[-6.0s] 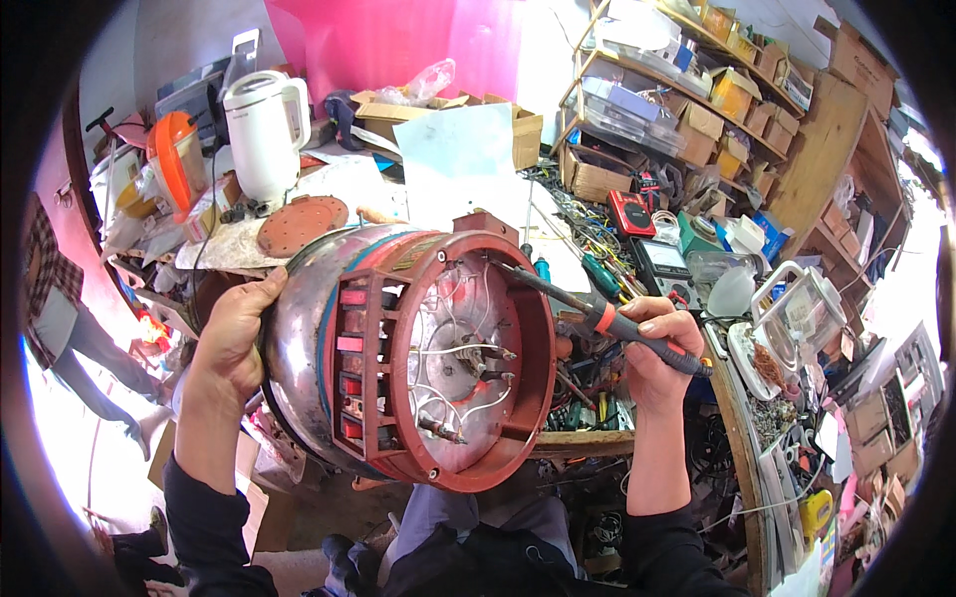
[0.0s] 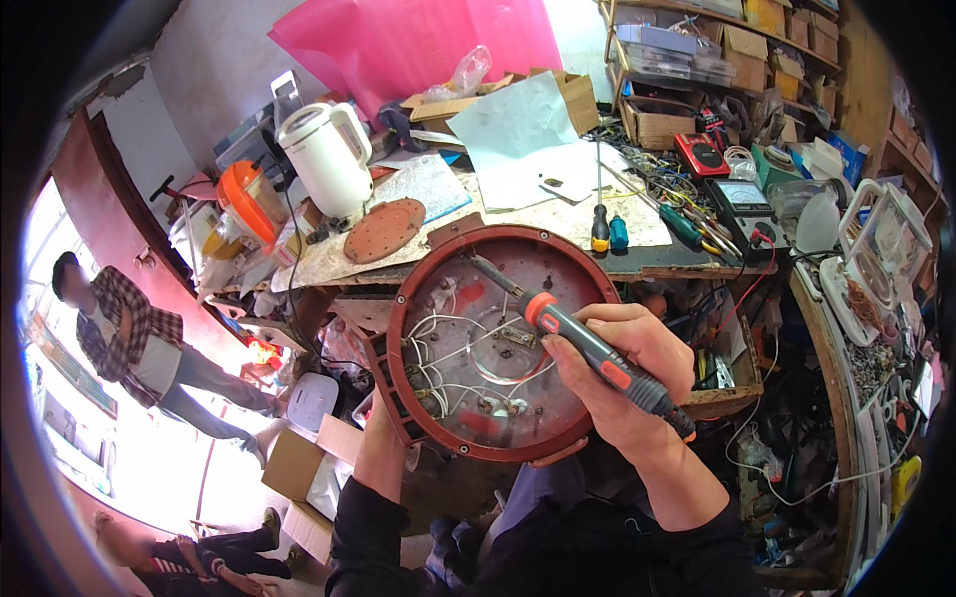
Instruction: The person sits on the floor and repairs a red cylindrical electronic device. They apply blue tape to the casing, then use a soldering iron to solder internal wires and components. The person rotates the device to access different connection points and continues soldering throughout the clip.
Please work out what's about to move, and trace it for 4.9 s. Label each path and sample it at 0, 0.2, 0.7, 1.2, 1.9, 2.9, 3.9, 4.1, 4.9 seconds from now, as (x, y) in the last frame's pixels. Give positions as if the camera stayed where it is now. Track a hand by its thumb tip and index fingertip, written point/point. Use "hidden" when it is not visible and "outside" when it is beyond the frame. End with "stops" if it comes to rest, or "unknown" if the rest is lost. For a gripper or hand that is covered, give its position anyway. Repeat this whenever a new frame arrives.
red and steel electric cooking pot: (496, 343) (498, 342) (497, 344) (522, 338) (535, 332) (538, 335) (528, 336) (531, 334) (544, 331)
grey and orange soldering iron: (580, 340) (585, 337) (569, 341) (595, 322) (637, 300) (628, 302) (796, 217) (842, 141) (814, 104)
left hand: (412, 330)/(427, 332) (413, 329)/(429, 331) (413, 332)/(429, 334) (404, 337)/(424, 338) (397, 325)/(426, 320) (396, 326)/(427, 323) (385, 338)/(410, 336) (391, 335)/(418, 332) (402, 333)/(430, 329)
right hand: (549, 347)/(582, 330) (550, 346)/(583, 329) (548, 350)/(579, 329) (622, 331)/(660, 319) (671, 304)/(697, 296) (666, 312)/(698, 298) (796, 214)/(805, 223) (832, 126)/(843, 140) (790, 97)/(796, 105)

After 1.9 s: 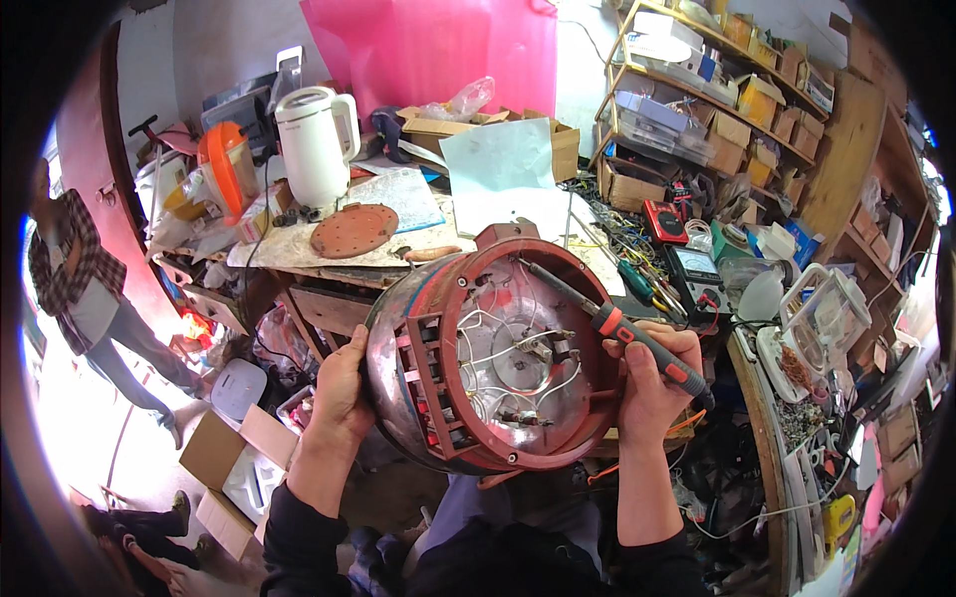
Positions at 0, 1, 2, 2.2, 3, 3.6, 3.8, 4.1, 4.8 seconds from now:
red and steel electric cooking pot: (490, 355) (493, 359) (479, 360) (482, 358) (496, 356) (486, 368) (492, 368) (476, 340) (474, 250)
grey and orange soldering iron: (620, 328) (613, 329) (745, 285) (797, 229) (779, 193) (753, 201) stops
left hand: (358, 325)/(387, 327) (357, 326)/(387, 329) (341, 337)/(366, 340) (347, 335)/(374, 338) (359, 335)/(387, 336) (349, 353)/(377, 359) (349, 366)/(375, 365) (349, 364)/(371, 352) (334, 331)/(362, 308)
right hand: (630, 343)/(652, 339) (625, 348)/(653, 341) (745, 283)/(752, 291) (792, 215)/(800, 227) (758, 183)/(762, 191) (630, 314)/(596, 310) (600, 347)/(580, 320) (621, 275)/(590, 252) (714, 42)/(557, 77)

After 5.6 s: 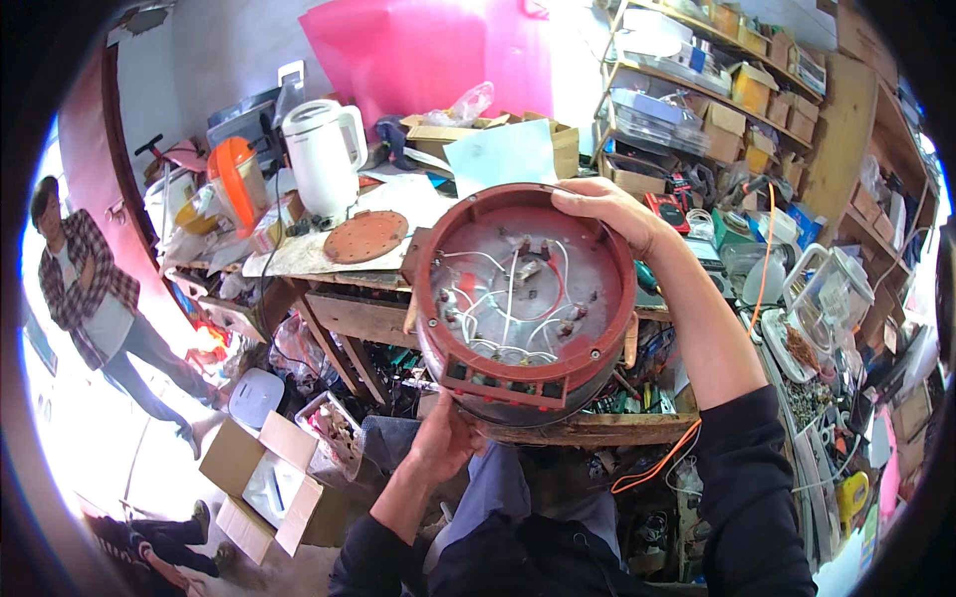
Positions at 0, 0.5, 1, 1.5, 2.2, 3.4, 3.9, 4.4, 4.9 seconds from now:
red and steel electric cooking pot: (523, 301) (525, 306) (521, 305) (523, 310) (525, 326) (484, 362) (458, 372) (526, 310) (562, 276)
left hand: (440, 386)/(483, 403) (468, 399)/(518, 410) (466, 402)/(520, 410) (464, 413)/(501, 431) (428, 400)/(418, 371) (419, 352)/(439, 343) (414, 361)/(435, 348) (418, 367)/(425, 351) (472, 346)/(466, 335)
right hand: (553, 193)/(540, 207) (534, 210)/(524, 212) (564, 225)/(563, 209) (576, 234)/(573, 211) (577, 250)/(575, 223) (514, 247)/(517, 235) (473, 248)/(471, 234) (538, 202)/(520, 181) (590, 169)/(569, 148)

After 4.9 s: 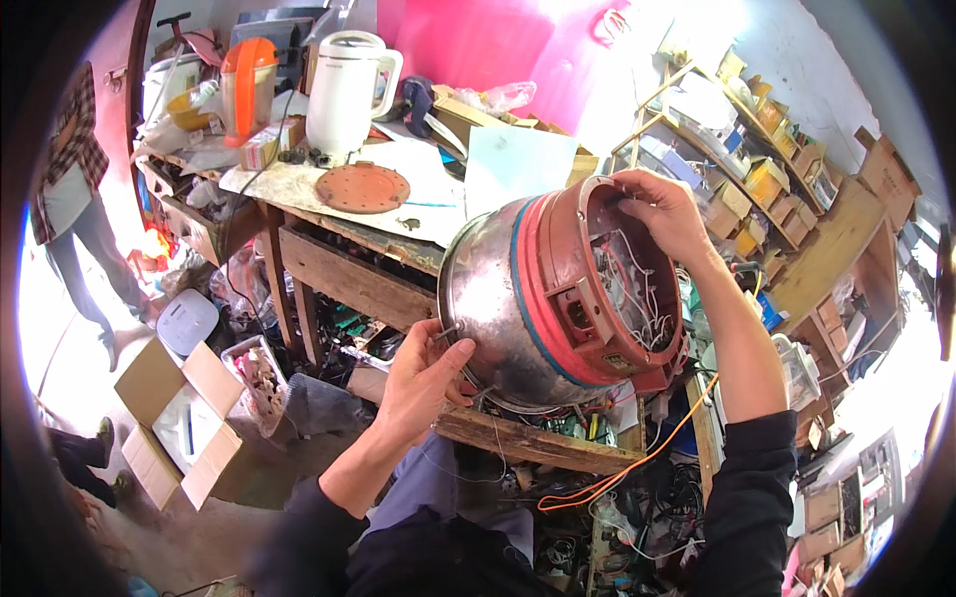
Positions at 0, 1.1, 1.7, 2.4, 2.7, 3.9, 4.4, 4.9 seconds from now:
red and steel electric cooking pot: (562, 296) (531, 305) (542, 287) (552, 270) stops
left hand: (466, 340)/(453, 326) (430, 335)/(444, 340) (423, 310)/(430, 310) (435, 287)/(441, 287) (438, 300)/(448, 307) (463, 409)/(452, 395) (534, 418)/(530, 412) (532, 415)/(527, 410)
right hand: (622, 207)/(610, 181) (532, 197)/(521, 185) (623, 437)/(628, 428) (591, 459)/(594, 450) (582, 464)/(590, 449) (721, 472)/(722, 471) (739, 472)/(740, 474) (745, 470)/(743, 469)

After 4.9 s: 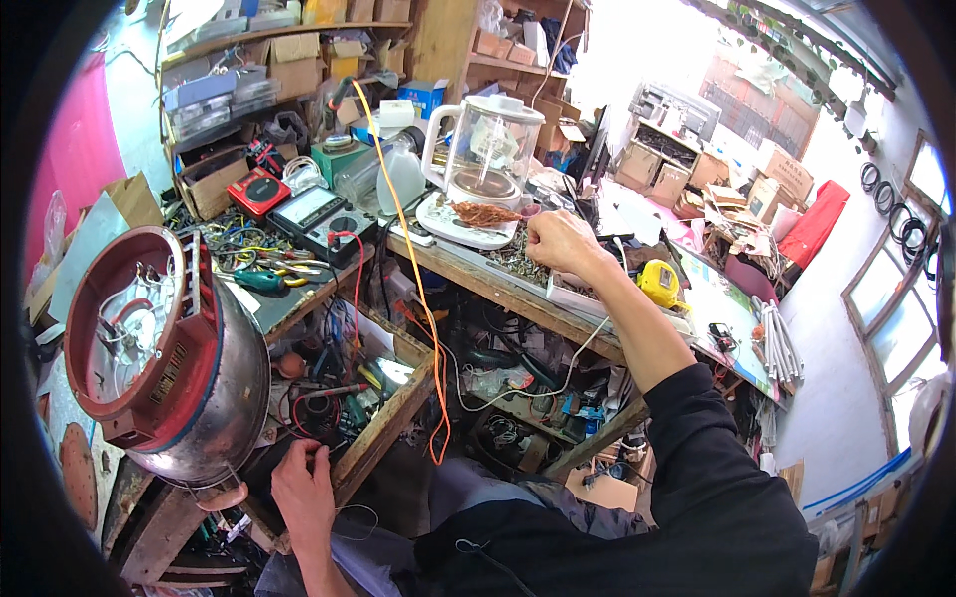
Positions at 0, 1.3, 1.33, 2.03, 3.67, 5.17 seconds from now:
left hand: (322, 451)/(314, 451) (315, 443)/(311, 444) (316, 441)/(312, 443) (345, 398)/(335, 365) (308, 454)/(306, 458) (318, 455)/(314, 460)
right hand: (540, 245)/(538, 244) (544, 239)/(535, 233) (545, 239)/(534, 233) (454, 357)/(449, 355) (395, 452)/(382, 440) (533, 254)/(529, 250)

